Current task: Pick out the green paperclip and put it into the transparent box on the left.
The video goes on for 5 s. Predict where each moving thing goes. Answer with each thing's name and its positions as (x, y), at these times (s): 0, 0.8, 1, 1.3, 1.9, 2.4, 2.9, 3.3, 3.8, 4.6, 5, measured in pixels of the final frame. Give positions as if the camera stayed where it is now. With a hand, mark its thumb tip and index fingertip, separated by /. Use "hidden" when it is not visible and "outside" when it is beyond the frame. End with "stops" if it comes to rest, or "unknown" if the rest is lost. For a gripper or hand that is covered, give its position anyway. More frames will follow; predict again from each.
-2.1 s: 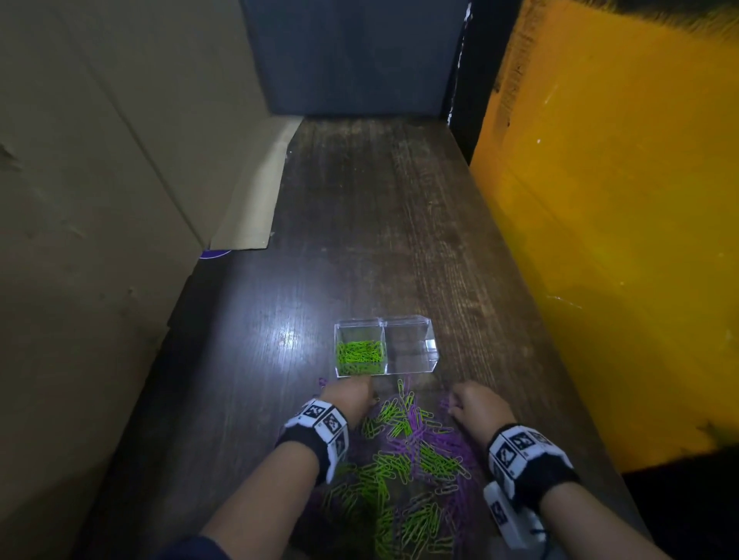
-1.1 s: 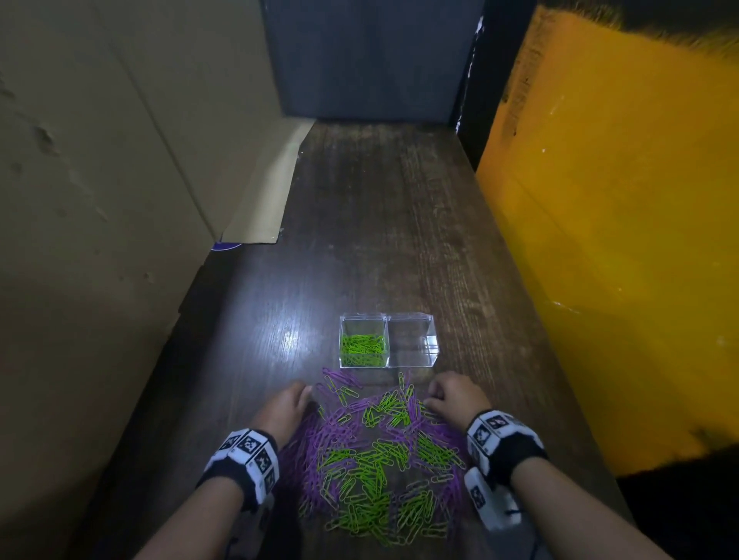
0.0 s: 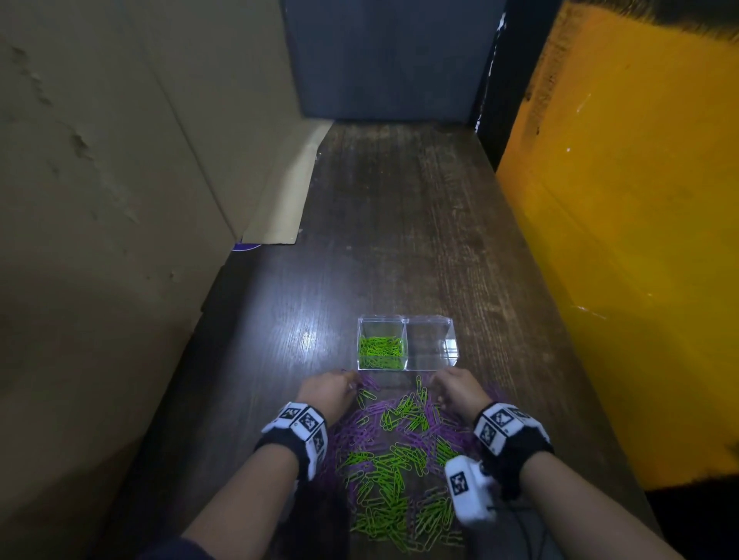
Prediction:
left hand: (355, 382)/(362, 374) (348, 383)/(354, 376) (351, 380)/(352, 373) (348, 389)/(342, 386) (348, 397)/(347, 389) (353, 395)/(347, 400) (350, 384)/(362, 392) (363, 398)/(367, 390) (364, 380)/(362, 389) (363, 396)/(357, 390) (382, 422)/(387, 392)
right hand: (436, 379)/(430, 385) (426, 386)/(417, 378) (416, 384)/(405, 376) (429, 389)/(422, 381) (442, 394)/(435, 393) (416, 401)/(426, 420) (444, 390)/(442, 404) (421, 413)/(425, 415) (437, 387)/(432, 378) (434, 392)/(437, 392) (410, 412)/(389, 388)

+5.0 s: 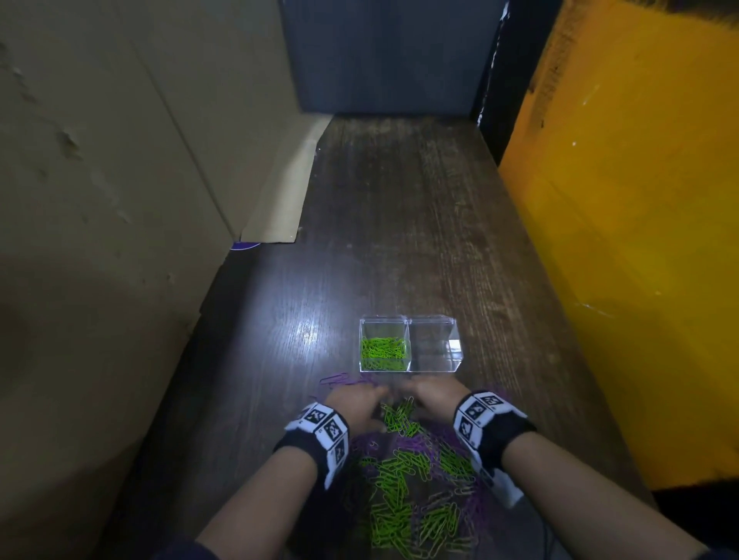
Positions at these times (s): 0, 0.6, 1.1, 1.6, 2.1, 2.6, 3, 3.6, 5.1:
pile of green and purple paperclips: (410, 473) (410, 473) (410, 473) (410, 473) (410, 473) (410, 473) (410, 473) (402, 459) (401, 462)
bunch of green paperclips: hidden hidden (464, 421) (464, 460) (443, 447) (454, 431) (478, 465) (409, 465) (412, 411)
bunch of green paperclips: hidden hidden (376, 398) (367, 447) hidden hidden hidden (389, 466) (353, 401)
left hand: (385, 425)/(389, 394) (380, 402)/(373, 398) (372, 405)/(380, 421) (369, 438)/(355, 457) (354, 424)/(346, 443) (377, 425)/(383, 425) (391, 456)/(391, 444) (389, 483)/(386, 452) (350, 401)/(353, 421)
right hand: (412, 415)/(391, 390) (412, 408)/(414, 400) (465, 414)/(446, 414) (452, 468)/(475, 471) (436, 450)/(441, 427) (448, 433)/(443, 435) (450, 433)/(458, 455) (389, 496)/(411, 449) (412, 420)/(415, 430)

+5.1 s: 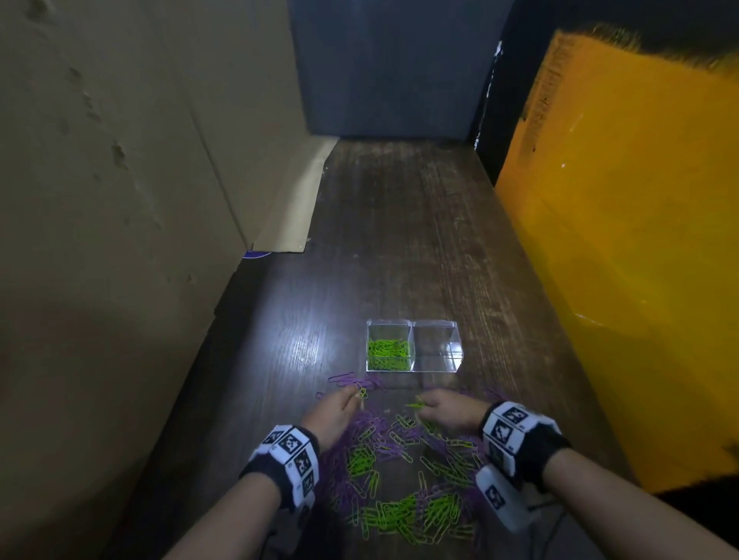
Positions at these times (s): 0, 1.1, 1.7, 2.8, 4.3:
bunch of green paperclips: (361, 395) (382, 328) hidden hidden hidden
left hand: (359, 395)/(362, 413) (385, 321)/(384, 335) (342, 358)/(347, 336) (396, 533)/(397, 476) (384, 398)/(387, 425)
right hand: (417, 412)/(420, 421) (437, 350)/(424, 352) (480, 419)/(490, 392) (438, 526)/(420, 464) (431, 411)/(438, 433)

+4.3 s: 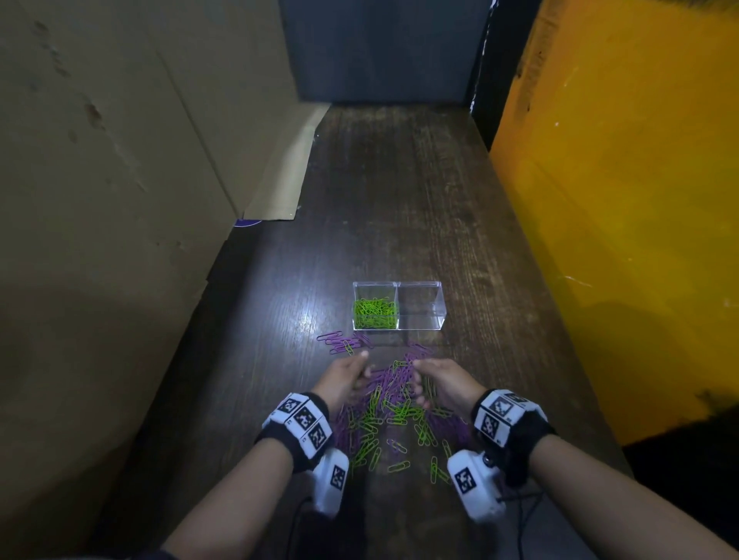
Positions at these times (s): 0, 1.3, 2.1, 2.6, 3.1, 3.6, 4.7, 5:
small bunch of green paperclips: (425, 383) (436, 378) (407, 350) hidden hidden hidden hidden hidden
left hand: (367, 352)/(369, 375) (349, 349)/(351, 364) (342, 334)/(330, 333) (331, 332)/(325, 339) (300, 376)/(284, 404) (301, 393)/(295, 400) (298, 381)/(287, 378) (296, 381)/(286, 391)
right hand: (412, 362)/(416, 380) (422, 370)/(414, 367) (410, 346)/(402, 353) (372, 346)/(369, 341) (389, 342)/(392, 338) (369, 356)/(368, 352) (379, 360)/(378, 354) (368, 341)/(369, 346)

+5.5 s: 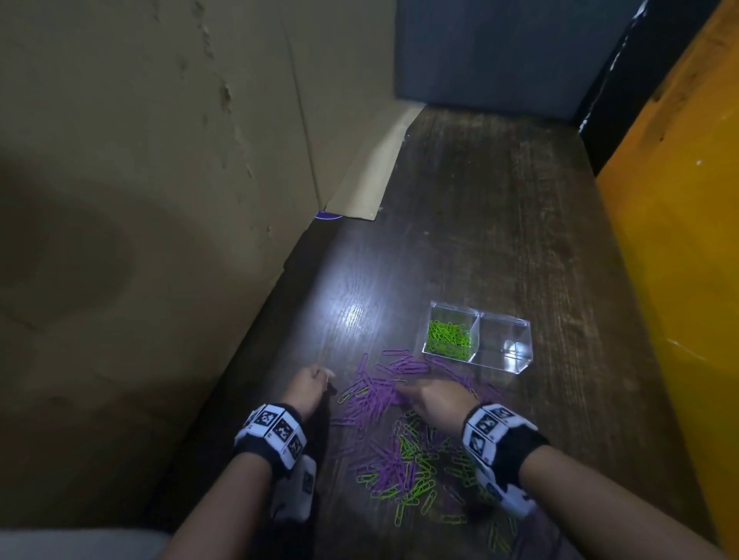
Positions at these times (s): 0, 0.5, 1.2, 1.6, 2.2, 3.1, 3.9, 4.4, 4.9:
left hand: (324, 374)/(333, 383) (349, 387)/(335, 394) (347, 372)/(337, 392) (367, 406)/(355, 413) (365, 404)/(352, 413) (350, 387)/(346, 403) (349, 368)/(363, 387) (375, 405)/(349, 409) (343, 379)/(347, 390)
right hand: (412, 396)/(397, 391) (397, 379)/(403, 382) (436, 382)/(445, 405) (438, 390)/(452, 401) (432, 392)/(459, 407) (448, 386)/(454, 401) (438, 415)/(439, 412) (447, 385)/(449, 397) (446, 386)/(448, 400)

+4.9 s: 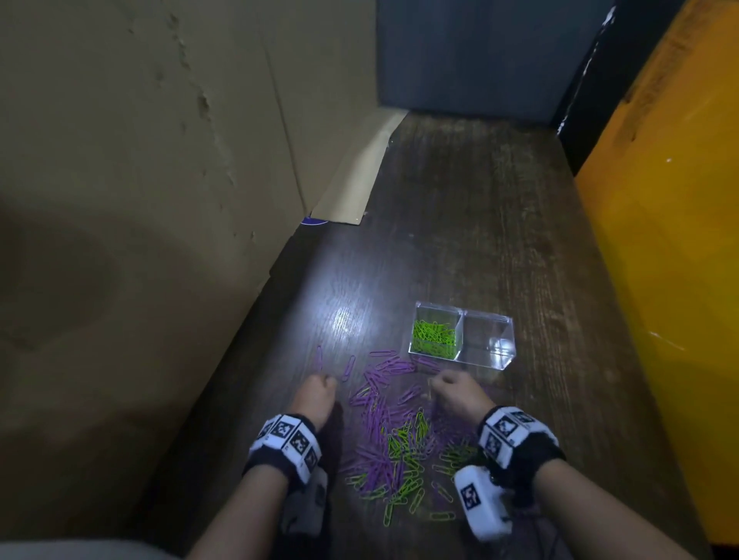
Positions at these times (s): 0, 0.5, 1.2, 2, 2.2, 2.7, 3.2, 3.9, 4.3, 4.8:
small bunch of green paperclips: hidden hidden hidden hidden hidden hidden (421, 392) (419, 389) (423, 384) (432, 374)
left hand: (330, 382)/(334, 393) (367, 387)/(355, 396) (350, 382)/(344, 390) (354, 380)/(355, 389) (358, 380)/(358, 389) (376, 376)/(378, 393) (412, 389)/(406, 407) (395, 381)/(388, 403) (394, 373)/(394, 395) (400, 361)/(396, 376)
right hand: (432, 385)/(434, 397) (411, 416)/(441, 426) (446, 390)/(454, 410) (411, 380)/(429, 398) (418, 403)/(436, 412) (426, 367)/(423, 386) (414, 380)/(415, 386) (417, 377)/(425, 393) (412, 385)/(413, 393) (406, 377)/(409, 378)

